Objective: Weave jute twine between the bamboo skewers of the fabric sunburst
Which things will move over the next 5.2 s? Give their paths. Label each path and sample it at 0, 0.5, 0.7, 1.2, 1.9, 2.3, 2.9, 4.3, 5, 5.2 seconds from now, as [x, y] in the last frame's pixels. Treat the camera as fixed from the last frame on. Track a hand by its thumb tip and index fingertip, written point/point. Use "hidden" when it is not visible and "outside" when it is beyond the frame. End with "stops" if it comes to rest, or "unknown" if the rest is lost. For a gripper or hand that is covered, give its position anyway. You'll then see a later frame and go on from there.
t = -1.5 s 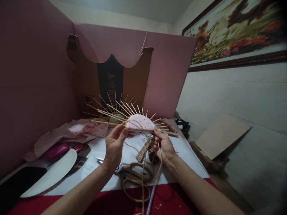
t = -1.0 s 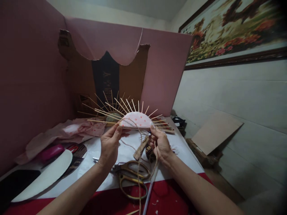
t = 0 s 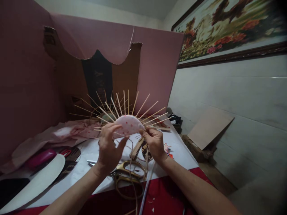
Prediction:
pink fabric sunburst with bamboo skewers: [127, 125] [121, 132] [120, 131] [120, 132] [123, 131] stops
jute twine strand: [132, 152] [143, 160] [142, 160] [143, 161] [141, 158] [141, 158] [142, 158] [140, 156] stops
left hand: [128, 136]/[122, 127] [129, 139]/[131, 125] [128, 138]/[131, 127] [128, 138]/[133, 129] [130, 138]/[135, 130] [129, 138]/[134, 130] [129, 138]/[131, 127] [127, 138]/[133, 130] stops
right hand: [140, 129]/[145, 137] [133, 137]/[142, 147] [132, 138]/[142, 147] [132, 138]/[140, 149] [133, 138]/[136, 135] [133, 138]/[137, 134] [134, 138]/[137, 135] [137, 137]/[136, 133] stops

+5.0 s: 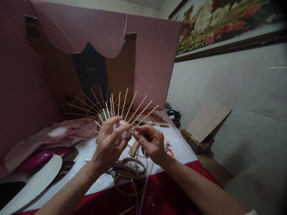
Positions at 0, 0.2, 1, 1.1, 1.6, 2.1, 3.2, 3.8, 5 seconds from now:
right hand: [134, 135]/[134, 133] [135, 135]/[135, 133] [134, 135]/[132, 133] [134, 135]/[132, 133] [134, 135]/[132, 133] [135, 134]/[133, 133] [136, 136]/[136, 141] stops

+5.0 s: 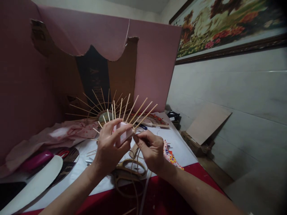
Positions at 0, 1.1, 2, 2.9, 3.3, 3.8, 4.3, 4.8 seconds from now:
pink fabric sunburst with bamboo skewers: [121, 130] [123, 133] [122, 131] [111, 133] [110, 134] [112, 133] [118, 132] [119, 132]
jute twine strand: [138, 154] [135, 152] [136, 151] [133, 152] [131, 155] [137, 156] [144, 150] [144, 149]
left hand: [127, 135]/[131, 126] [126, 142]/[134, 130] [126, 137]/[138, 130] [129, 140]/[133, 135] [128, 139]/[132, 137] [129, 141]/[132, 135] [127, 141]/[129, 131] [128, 140]/[131, 131]
right hand: [136, 138]/[136, 143] [136, 133]/[138, 135] [136, 129]/[138, 132] [133, 139]/[135, 136] [132, 139]/[135, 138] [132, 137]/[135, 137] [132, 135]/[134, 135] [135, 133]/[134, 135]

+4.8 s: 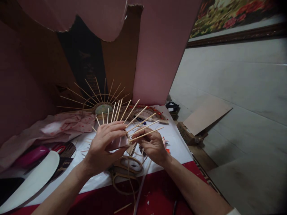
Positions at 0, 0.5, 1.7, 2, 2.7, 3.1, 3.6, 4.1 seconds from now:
pink fabric sunburst with bamboo skewers: [115, 135] [115, 136] [122, 127] [118, 130] [111, 138] [111, 137] [109, 136] [109, 136]
jute twine strand: [143, 155] [141, 157] [141, 135] [142, 131] [140, 136] [141, 138] [140, 137] [138, 136]
left hand: [125, 143]/[128, 135] [128, 145]/[128, 136] [134, 134]/[137, 127] [130, 136]/[135, 130] [131, 143]/[140, 139] [132, 144]/[137, 141] [130, 145]/[141, 141] [129, 143]/[136, 140]
right hand: [133, 137]/[132, 139] [131, 136]/[131, 139] [140, 126]/[141, 131] [147, 131]/[145, 132] [143, 135]/[145, 137] [147, 138]/[150, 142] [147, 136]/[150, 141] [145, 135]/[149, 140]

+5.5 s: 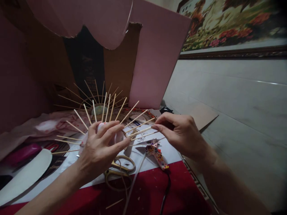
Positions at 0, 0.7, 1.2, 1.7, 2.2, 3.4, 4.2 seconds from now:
pink fabric sunburst with bamboo skewers: [105, 135] [102, 136] [104, 143] [107, 144] [113, 143] [103, 133] [96, 134]
jute twine strand: [143, 127] [143, 127] [142, 131] [135, 142] [133, 150] [122, 151] [119, 153]
semicircular card, white with dark printed back: [144, 142] [144, 142] [153, 152] [139, 159] [125, 167] stops
floral hot glue gun: [155, 152] [155, 152] [155, 152] [155, 152] [155, 152] [157, 147] [151, 146]
left hand: [119, 141]/[130, 141] [118, 142]/[129, 141] [120, 149]/[131, 149] [122, 156]/[135, 158] [124, 151]/[134, 141] [112, 135]/[114, 125] [107, 136]/[110, 125]
right hand: [155, 125]/[156, 128] [153, 125]/[156, 127] [150, 122]/[151, 124] [134, 133]/[138, 133] [125, 137]/[127, 136] [158, 153]/[159, 140] [148, 154]/[144, 147]

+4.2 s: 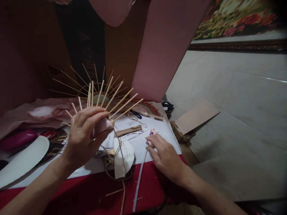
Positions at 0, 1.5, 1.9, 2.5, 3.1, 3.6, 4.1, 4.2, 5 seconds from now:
pink fabric sunburst with bamboo skewers: [95, 123] hidden hidden hidden [67, 100] [71, 101] [74, 102] [77, 102] [79, 110]
jute twine strand: [120, 145] hidden hidden hidden [93, 145] [95, 145] [96, 145] [96, 146] [96, 153]
semicircular card, white with dark printed back: [124, 158] [144, 111] [172, 108] [150, 120] stops
floral hot glue gun: [152, 139] [156, 142] [156, 142] [156, 142] [156, 142] [154, 139] [165, 121] [159, 125] [154, 138]
right hand: [148, 146]/[145, 140] [149, 111]/[149, 116] [176, 109]/[173, 111] [153, 122]/[152, 122] [130, 111]/[130, 113] [155, 147]/[156, 138] [166, 126]/[164, 118] [162, 129]/[159, 121] [158, 143]/[155, 135]

